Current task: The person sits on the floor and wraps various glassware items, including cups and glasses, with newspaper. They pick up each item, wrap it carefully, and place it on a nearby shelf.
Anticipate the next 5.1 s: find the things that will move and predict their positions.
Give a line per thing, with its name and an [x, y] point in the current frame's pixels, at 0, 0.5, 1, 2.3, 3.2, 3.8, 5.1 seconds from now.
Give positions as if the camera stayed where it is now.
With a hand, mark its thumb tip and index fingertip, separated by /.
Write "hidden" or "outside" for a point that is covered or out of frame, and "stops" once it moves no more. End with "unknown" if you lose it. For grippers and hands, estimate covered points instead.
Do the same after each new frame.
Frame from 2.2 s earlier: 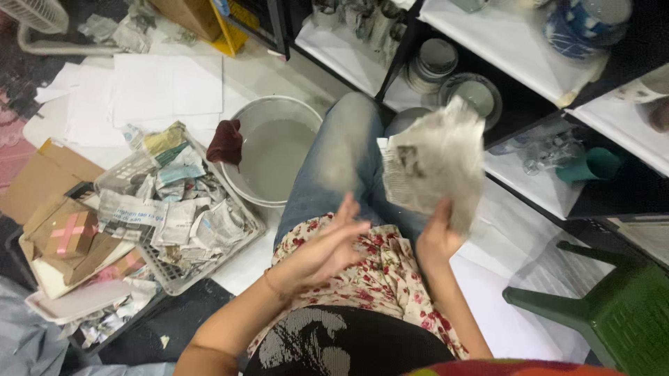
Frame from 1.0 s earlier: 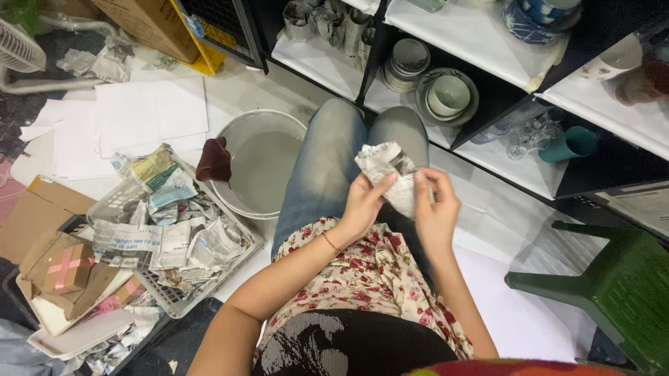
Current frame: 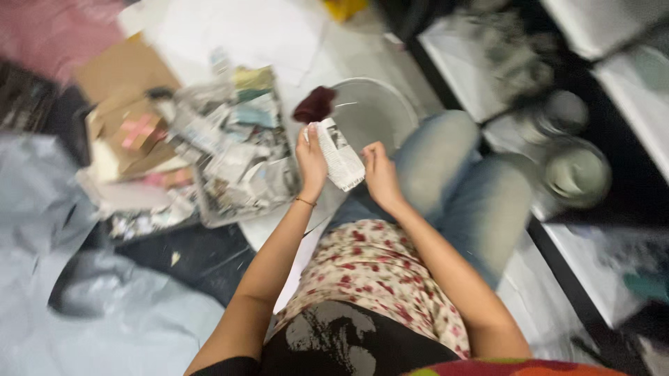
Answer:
black-and-white newspaper piece: [339, 155] [201, 157] [343, 178] stops
newspaper piece with red headline and photo: hidden hidden hidden hidden [465, 119] [510, 188] [566, 224]
left hand: [310, 127]/[318, 129] [255, 177]/[237, 160] [260, 135]/[236, 122] [449, 64]/[444, 49] [438, 103]/[451, 102] [489, 149]/[503, 146] outside
right hand: [368, 150]/[369, 151] [280, 182]/[282, 173] [294, 140]/[289, 136] [465, 37]/[467, 37] [479, 135]/[489, 132] [510, 223]/[520, 229] outside

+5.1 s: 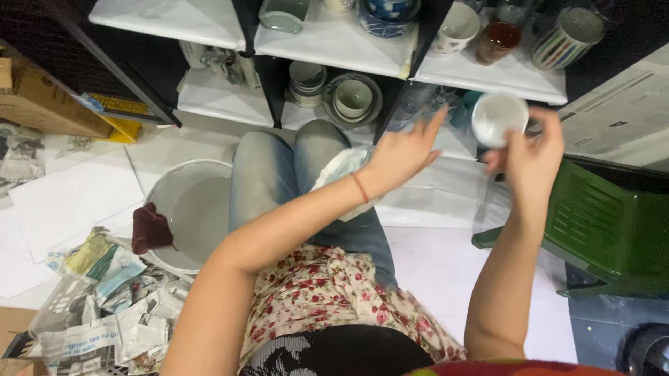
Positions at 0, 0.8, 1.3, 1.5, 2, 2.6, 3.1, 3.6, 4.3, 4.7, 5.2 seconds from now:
newspaper piece with red headline and photo: [343, 178] [390, 150] [390, 153] [389, 149] [390, 130] [405, 140] [392, 137] [333, 159] [306, 182] [303, 183] [298, 190]
blue and white ceramic cup: [499, 119] [469, 24] [458, 30] [462, 26] stops
small brown cup: [498, 41] [498, 41] [500, 43] [501, 44] [504, 46] [471, 18] [471, 16] [467, 11] stops
left hand: [439, 155]/[443, 104] [436, 100]/[439, 55] [434, 93]/[441, 51] [436, 86]/[447, 43] [446, 82]/[463, 36] [459, 92]/[455, 72] [457, 95]/[460, 67] [375, 184]/[367, 168] [279, 201]/[275, 199] [288, 200]/[256, 183] [270, 218]/[241, 189]
right hand: [511, 133]/[522, 116] [493, 7]/[489, 16] [478, 19]/[470, 31] [482, 11]/[477, 28] [502, 58]/[513, 47] [481, 21]/[487, 8] [482, 32]/[483, 18] [369, 198]/[373, 176] [338, 196]/[344, 180] [323, 169]/[336, 161] [316, 180]/[337, 176]

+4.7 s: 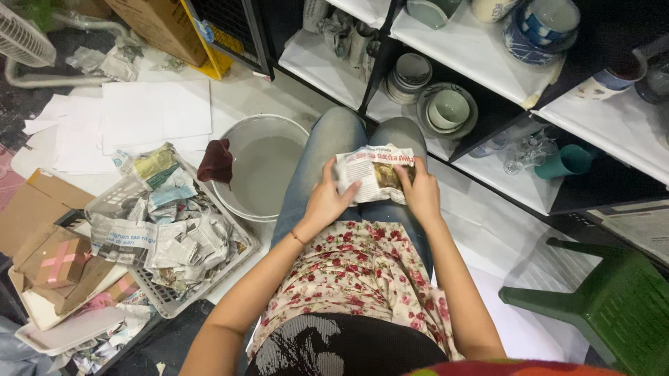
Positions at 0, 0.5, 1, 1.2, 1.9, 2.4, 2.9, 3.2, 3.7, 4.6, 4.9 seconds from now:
newspaper piece with red headline and photo: [374, 173] [368, 177] [413, 172] [403, 169] [406, 180] [393, 201] [394, 212] [378, 185] [233, 222] [179, 261] [189, 234]
left hand: [356, 184]/[331, 157] [333, 194]/[316, 158] [397, 181]/[400, 181] [402, 179]/[402, 165] [374, 194]/[387, 162] [363, 167]/[366, 177] [383, 199]/[415, 144] [349, 178]/[366, 177] [222, 244]/[202, 222] [182, 247]/[154, 254] [217, 184]/[177, 170]
right hand: [398, 167]/[411, 164] [385, 174]/[407, 178] [438, 188]/[436, 184] [414, 196]/[445, 189] [417, 184]/[418, 174] [431, 228]/[400, 216] [400, 215]/[414, 196] [401, 190]/[398, 189] [232, 205]/[238, 189] [187, 250]/[167, 235] [216, 177]/[207, 167]

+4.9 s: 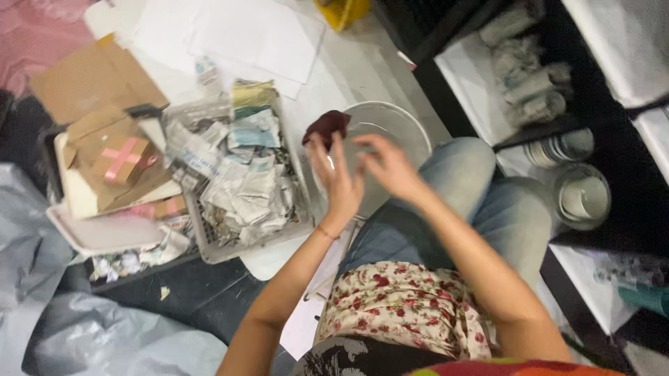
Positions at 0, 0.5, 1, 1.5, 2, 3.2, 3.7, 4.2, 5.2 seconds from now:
newspaper piece with bold black headline: [537, 109] [550, 89] [537, 103] [494, 172] [520, 214] [531, 252] [517, 245] [518, 241] [497, 249]
left hand: [359, 165]/[336, 136] [498, 113]/[525, 86] [510, 121]/[523, 78] [500, 173]/[520, 146] [524, 229]/[548, 206] [526, 294]/[558, 261] [520, 289]/[550, 263] [547, 275]/[550, 257] [504, 253]/[505, 249]
right hand: [365, 159]/[359, 142] [530, 100]/[559, 80] [544, 101]/[561, 84] [529, 178]/[533, 166] [604, 246]/[613, 241] [634, 302]/[651, 303] [591, 285]/[598, 275] [642, 310]/[668, 322] [607, 326]/[616, 310]

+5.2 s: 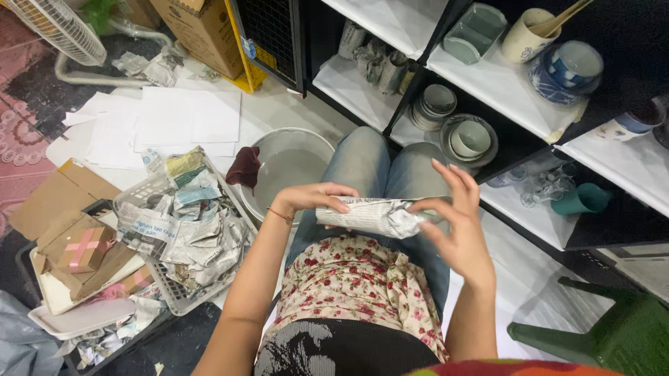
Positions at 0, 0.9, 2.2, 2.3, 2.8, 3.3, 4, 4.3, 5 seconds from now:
newspaper piece with bold black headline: [374, 215] [374, 193] [392, 199] [395, 199] [381, 198] [349, 211] [426, 200] [428, 207] [436, 210]
clear drinking glass: hidden hidden hidden hidden hidden hidden [366, 224] [381, 226] [391, 224]
left hand: [347, 209]/[358, 208] [344, 210]/[355, 185] [368, 231]/[367, 174] [357, 202]/[363, 171] [346, 189]/[361, 193] [317, 195]/[335, 195] [387, 203]/[389, 185] [402, 200]/[394, 185] [416, 211]/[429, 215]
right hand: [419, 229]/[418, 213] [399, 220]/[408, 210] [402, 209]/[409, 193] [405, 211]/[412, 194] [396, 222]/[395, 206] [379, 233]/[379, 216] [446, 216]/[454, 219] [444, 227]/[479, 218] [476, 252]/[493, 249]

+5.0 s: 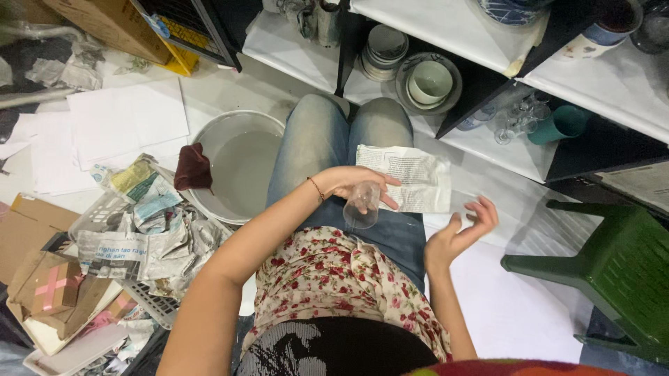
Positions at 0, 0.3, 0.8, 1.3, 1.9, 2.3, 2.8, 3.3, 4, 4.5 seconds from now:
newspaper piece with bold black headline: [406, 179] [382, 170] [404, 173] [395, 180] [358, 172] [232, 200] [168, 253] [142, 258] [167, 252] [167, 252]
clear drinking glass: [362, 205] [357, 201] [338, 186] [380, 171] [304, 196] [230, 244] [171, 290] [155, 269] [352, 205] [654, 134]
left hand: [383, 187]/[400, 184] [379, 178]/[385, 189] [361, 164]/[375, 157] [404, 150]/[416, 159] [316, 160]/[320, 132] [212, 219]/[224, 213] [163, 282]/[170, 273] [142, 269]/[128, 292] [346, 228]/[337, 179] [571, 172]/[620, 121]
right hand: [454, 216]/[470, 210] [385, 209]/[409, 184] [431, 199]/[416, 170] [402, 212]/[399, 176] [376, 170]/[380, 156] [210, 235]/[187, 211] [151, 317]/[126, 297] [154, 282]/[146, 252] [333, 220]/[357, 177] [621, 133]/outside

